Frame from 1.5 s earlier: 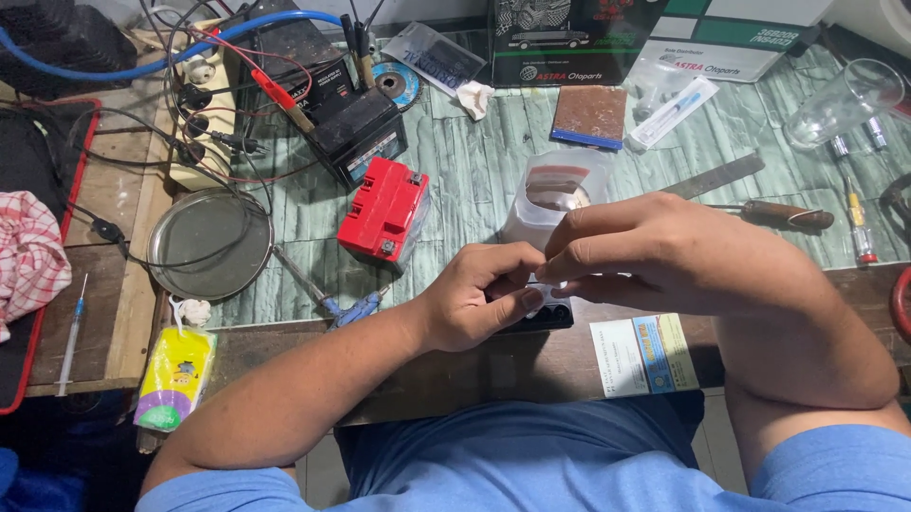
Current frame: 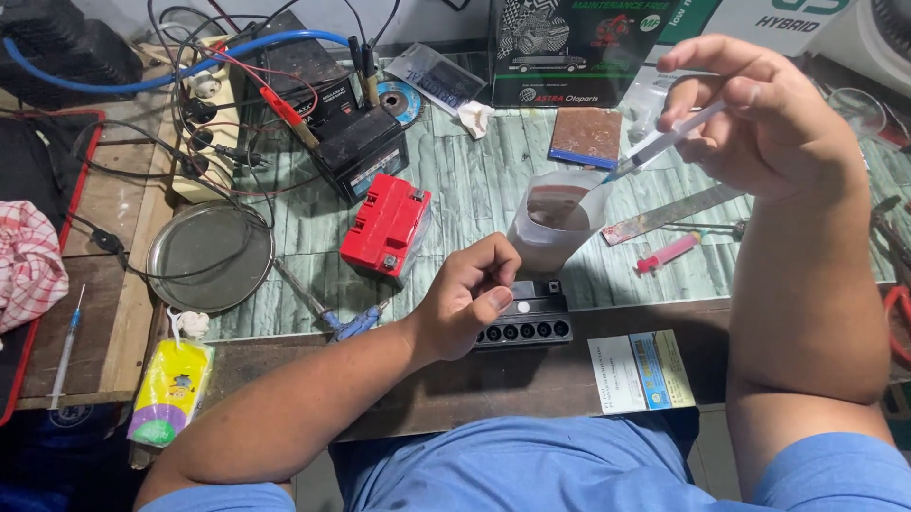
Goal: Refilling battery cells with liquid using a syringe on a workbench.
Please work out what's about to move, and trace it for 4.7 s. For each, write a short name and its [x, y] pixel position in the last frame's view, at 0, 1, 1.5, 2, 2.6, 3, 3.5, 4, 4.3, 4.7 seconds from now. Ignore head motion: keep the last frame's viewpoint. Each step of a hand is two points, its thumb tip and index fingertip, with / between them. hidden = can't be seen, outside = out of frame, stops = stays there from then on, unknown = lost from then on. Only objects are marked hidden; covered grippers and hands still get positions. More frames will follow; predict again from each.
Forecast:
clear syringe with blue needle hub: [666, 139] [637, 162] [636, 167] [640, 231] [571, 305] [555, 314] [542, 311] stops
left hand: [506, 295]/[501, 287] [506, 300]/[502, 293] [505, 300]/[501, 293] [507, 291]/[500, 290] [509, 292]/[505, 292] [513, 293]/[506, 293] [533, 313]/[545, 308] [538, 319]/[552, 321] [539, 317]/[521, 330] [534, 316]/[537, 329]
right hand: [728, 93]/[665, 62] [678, 130]/[660, 99] [681, 133]/[667, 102] [702, 234]/[701, 202] [605, 315]/[589, 299] [576, 326]/[551, 310] [555, 329]/[533, 317] [557, 323]/[537, 315] [564, 327]/[540, 313] [572, 323]/[537, 310]

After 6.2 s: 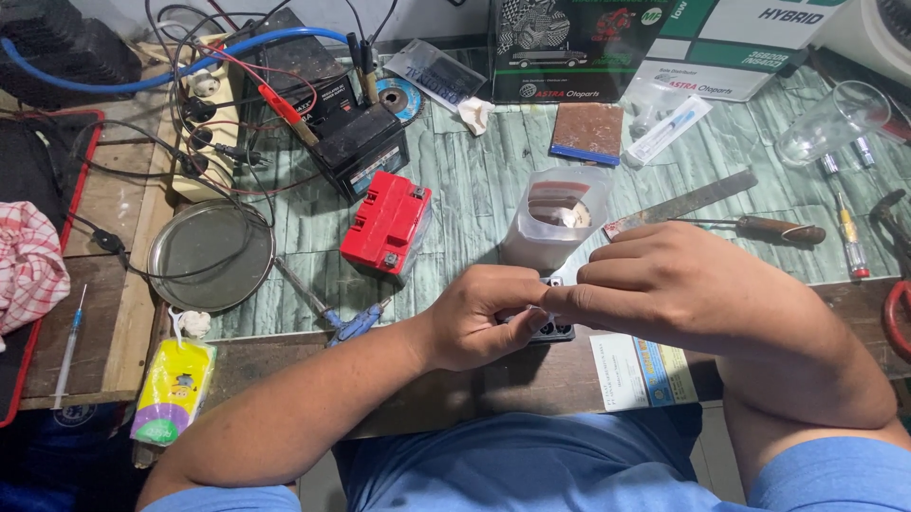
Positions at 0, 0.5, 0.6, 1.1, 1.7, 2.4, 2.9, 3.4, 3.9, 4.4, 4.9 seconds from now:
clear syringe with blue needle hub: [549, 313] [550, 313] [551, 313] [554, 312] [555, 311] [548, 315] [592, 275] [644, 228] [657, 125] [609, 145] [602, 156]
left hand: [544, 318]/[559, 318] [541, 317]/[551, 323] [540, 318]/[555, 321] [540, 318]/[559, 317] [541, 317]/[559, 318] [541, 321]/[516, 325] [537, 328]/[544, 306] [510, 305]/[503, 282] [518, 302]/[503, 286] [523, 300]/[510, 292] [527, 302]/[510, 294]
right hand: [576, 311]/[548, 292] [580, 316]/[551, 295] [578, 314]/[556, 295] [592, 313]/[557, 290] [589, 311]/[559, 289] [554, 330]/[533, 297] [553, 331]/[537, 321] [639, 241]/[640, 172] [642, 146]/[672, 58] [598, 153]/[605, 87] [594, 158]/[596, 109]

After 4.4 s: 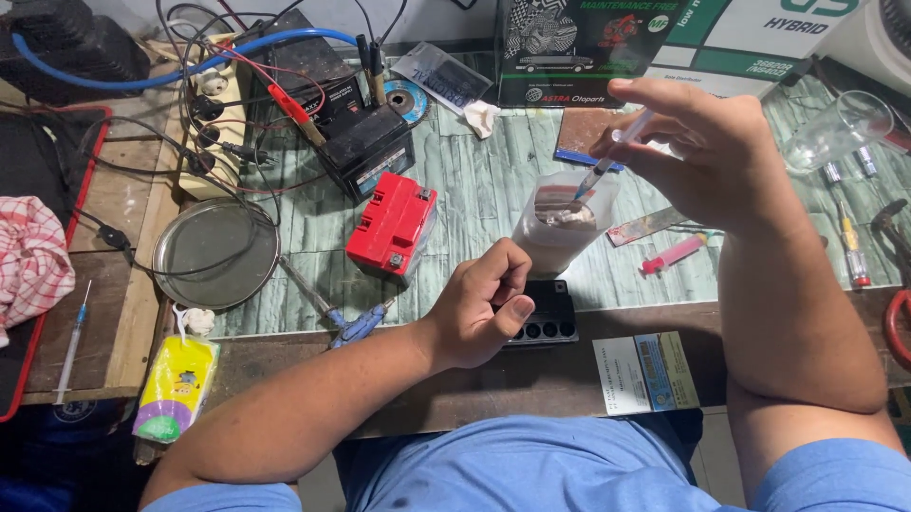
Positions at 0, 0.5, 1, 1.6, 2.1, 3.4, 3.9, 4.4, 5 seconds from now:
clear syringe with blue needle hub: [616, 149] [609, 160] [602, 167] [597, 173] [599, 173] [637, 182] [620, 241] [614, 264] [622, 261]
right hand: [605, 157]/[613, 92] [601, 162]/[604, 113] [603, 162]/[596, 126] [602, 158]/[587, 134] [600, 155]/[592, 131] [647, 171]/[653, 149] [633, 248]/[618, 225] [636, 274]/[606, 250] [641, 283]/[615, 247]

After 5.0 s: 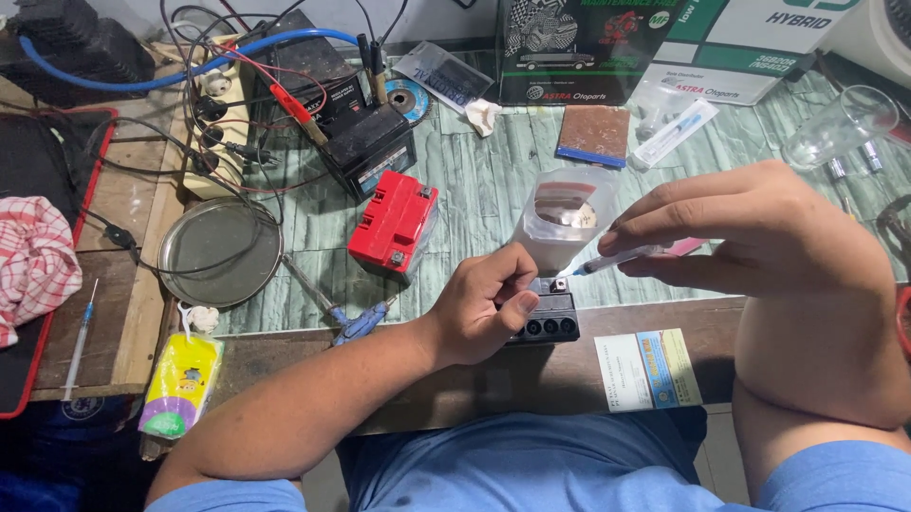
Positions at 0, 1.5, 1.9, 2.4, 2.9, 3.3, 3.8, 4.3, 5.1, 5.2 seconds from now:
clear syringe with blue needle hub: [621, 257] [602, 269] [581, 292] [561, 304] [548, 318] [544, 321] [544, 313] [554, 317] stops
left hand: [535, 296]/[520, 298] [536, 294]/[519, 298] [535, 293]/[521, 298] [534, 294]/[519, 298] [534, 294]/[521, 297] [525, 300]/[544, 287] [544, 315]/[558, 293] [548, 318]/[545, 320] stops
right hand: [639, 279]/[614, 244] [650, 283]/[605, 268] [620, 299]/[577, 284] [596, 305]/[554, 301] [579, 322]/[540, 315] [572, 319]/[549, 314] [576, 321]/[540, 316] [577, 323]/[542, 310] [576, 317]/[542, 301] [574, 314]/[552, 302]

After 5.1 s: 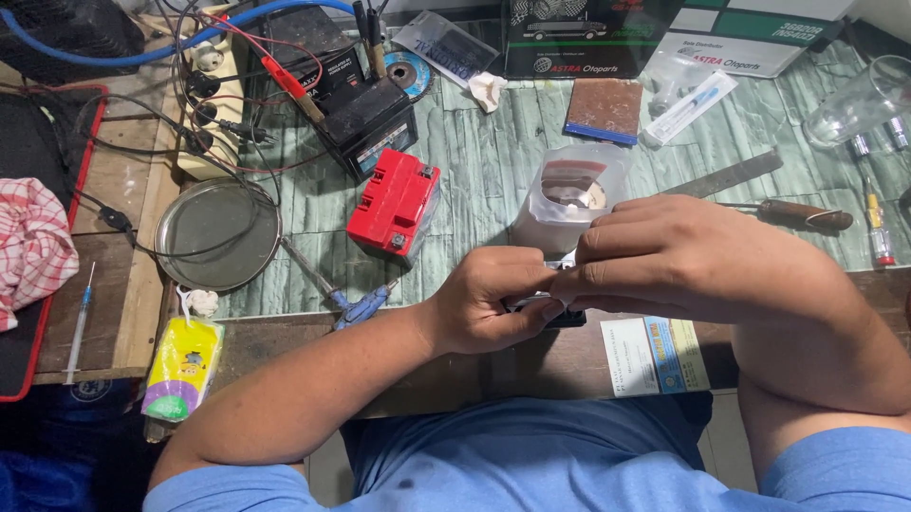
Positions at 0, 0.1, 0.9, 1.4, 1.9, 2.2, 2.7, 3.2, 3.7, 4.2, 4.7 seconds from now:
clear syringe with blue needle hub: [564, 302] [563, 301] [564, 295] [565, 295] [567, 294] [567, 295] [566, 294] [569, 297] [576, 288] [699, 121] [639, 120]
left hand: [555, 302]/[553, 304] [556, 304]/[557, 302] [555, 305]/[571, 292] [555, 305]/[575, 290] [554, 304]/[577, 288] [556, 302]/[574, 293] [556, 302]/[581, 282] [553, 306]/[517, 307] [531, 302]/[538, 257] [518, 273]/[515, 257] [515, 269]/[520, 257]
right hand: [584, 303]/[548, 286] [581, 300]/[558, 287] [589, 302]/[561, 283] [590, 301]/[563, 280] [592, 299]/[563, 279] [593, 299]/[572, 278] [587, 296]/[570, 278] [571, 327]/[538, 296] [572, 300]/[533, 274] [692, 119]/[710, 55] [626, 132]/[641, 46]

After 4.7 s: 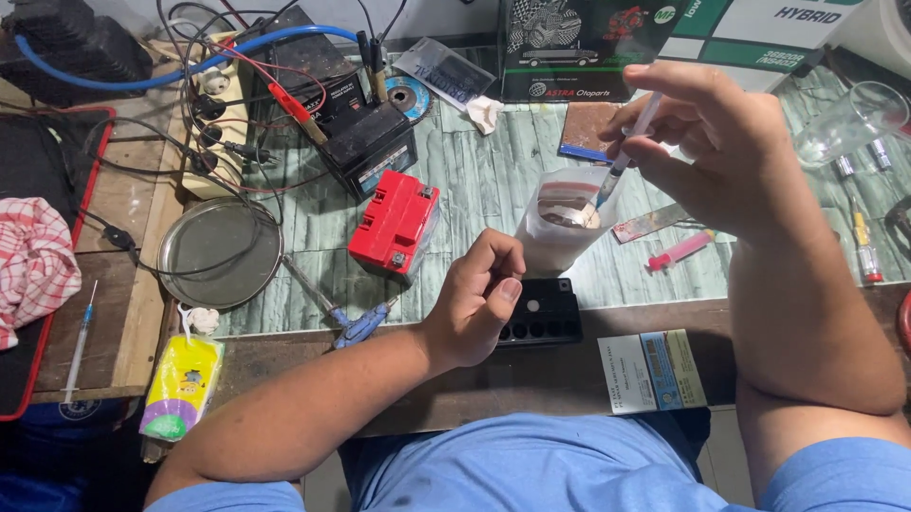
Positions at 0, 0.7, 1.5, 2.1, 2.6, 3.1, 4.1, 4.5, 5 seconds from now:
clear syringe with blue needle hub: [631, 145] [609, 150] [606, 158] [599, 158] [592, 167] [591, 170] [623, 244] [556, 310] [549, 319]
left hand: [514, 287]/[518, 274] [515, 290]/[521, 277] [518, 291]/[527, 282] [520, 291]/[530, 288] [523, 293]/[530, 297] stops
right hand: [619, 156]/[631, 77] [610, 167]/[623, 105] [588, 169]/[614, 105] [587, 160]/[606, 112] [590, 159]/[596, 124] [589, 157]/[590, 129] [637, 242]/[635, 207] [578, 320]/[559, 302] [577, 327]/[562, 315]

